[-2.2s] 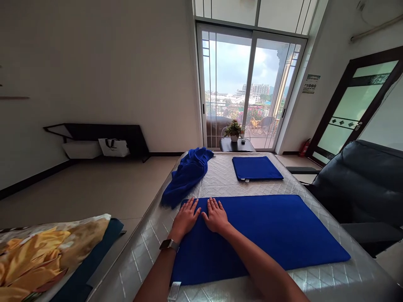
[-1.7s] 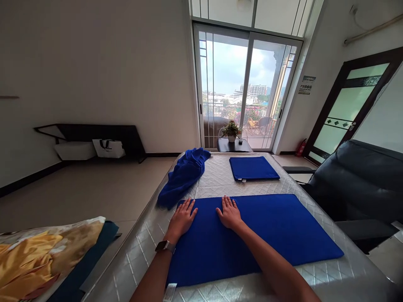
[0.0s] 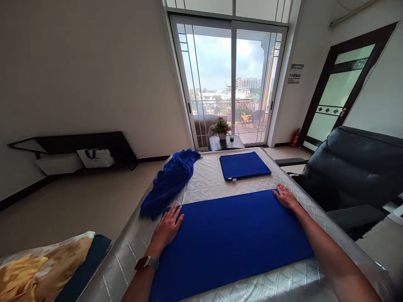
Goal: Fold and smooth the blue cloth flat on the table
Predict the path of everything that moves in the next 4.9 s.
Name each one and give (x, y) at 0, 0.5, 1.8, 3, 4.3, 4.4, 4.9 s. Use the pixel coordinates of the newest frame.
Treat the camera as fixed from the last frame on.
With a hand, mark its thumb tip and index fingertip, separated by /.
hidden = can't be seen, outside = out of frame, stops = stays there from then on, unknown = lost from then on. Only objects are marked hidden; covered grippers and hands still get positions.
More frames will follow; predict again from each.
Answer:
right hand: (274, 191)/(277, 185) (267, 193)/(270, 185) (214, 222)/(222, 208) (283, 199)/(290, 193) (272, 196)/(276, 188) (254, 203)/(258, 193) (175, 255)/(187, 230)

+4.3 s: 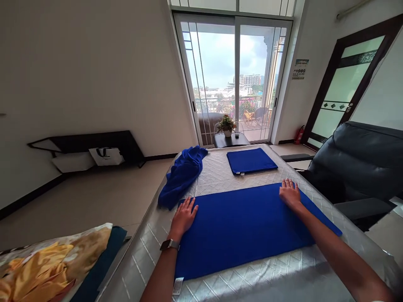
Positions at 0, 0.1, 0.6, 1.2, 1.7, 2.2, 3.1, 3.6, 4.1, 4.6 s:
right hand: (280, 188)/(283, 181) (263, 195)/(266, 186) (194, 239)/(202, 218) (237, 227)/(243, 211) (282, 217)/(288, 205) (306, 213)/(314, 205) (252, 207)/(256, 196) (293, 198)/(299, 191) (263, 196)/(266, 188) (253, 196)/(255, 188)

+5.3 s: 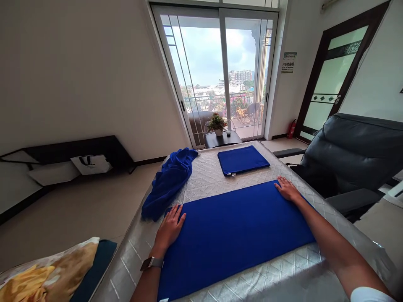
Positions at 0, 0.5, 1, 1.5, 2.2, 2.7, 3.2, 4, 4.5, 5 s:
right hand: (275, 184)/(278, 178) (274, 184)/(277, 177) (191, 214)/(196, 201) (192, 213)/(198, 200) (262, 188)/(264, 181) (276, 184)/(279, 177) (273, 183)/(276, 176) (180, 215)/(187, 202) (185, 213)/(191, 200) (221, 196)/(224, 186)

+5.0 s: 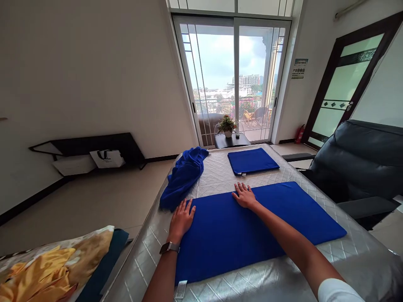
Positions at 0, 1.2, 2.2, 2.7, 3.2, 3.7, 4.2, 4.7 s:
left hand: (194, 208)/(191, 199) (193, 207)/(191, 199) (194, 209)/(193, 200) (195, 206)/(192, 199) (193, 206)/(189, 199) (192, 205)/(189, 199) (200, 234)/(197, 220) (200, 236)/(195, 221)
right hand: (232, 192)/(235, 184) (283, 182)/(285, 176) (194, 219)/(200, 205) (227, 208)/(232, 195) (276, 192)/(281, 184) (285, 187)/(287, 180) (286, 188)/(288, 180) (231, 219)/(233, 203)

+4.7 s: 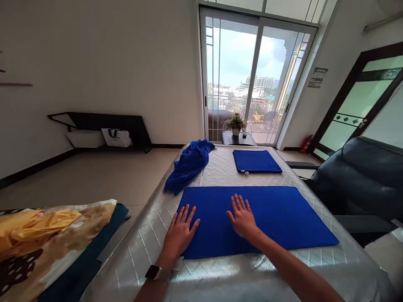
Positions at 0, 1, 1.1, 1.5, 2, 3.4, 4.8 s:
left hand: (197, 221)/(194, 207) (196, 222)/(194, 208) (195, 222)/(194, 208) (191, 218)/(190, 206) (195, 198)/(190, 191) (204, 197)/(204, 189) (201, 196)/(202, 188)
right hand: (229, 210)/(233, 197) (284, 210)/(287, 201) (293, 210)/(296, 201) (298, 211)/(302, 202) (299, 213)/(302, 203) (204, 198)/(206, 188) (230, 193)/(234, 185)

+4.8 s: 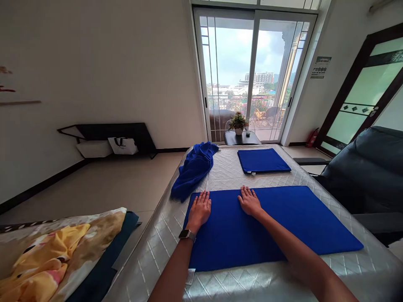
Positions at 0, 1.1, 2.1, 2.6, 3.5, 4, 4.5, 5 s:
left hand: (209, 201)/(210, 192) (208, 198)/(209, 191) (204, 197)/(206, 189) (204, 197)/(205, 188) (204, 197)/(204, 189) (204, 196)/(204, 188) stops
right hand: (239, 196)/(242, 187) (298, 189)/(301, 183) (298, 191)/(302, 184) (275, 183)/(277, 176) (212, 201)/(214, 191) (257, 192)/(258, 184) (300, 188)/(302, 182) (302, 188)/(303, 181)

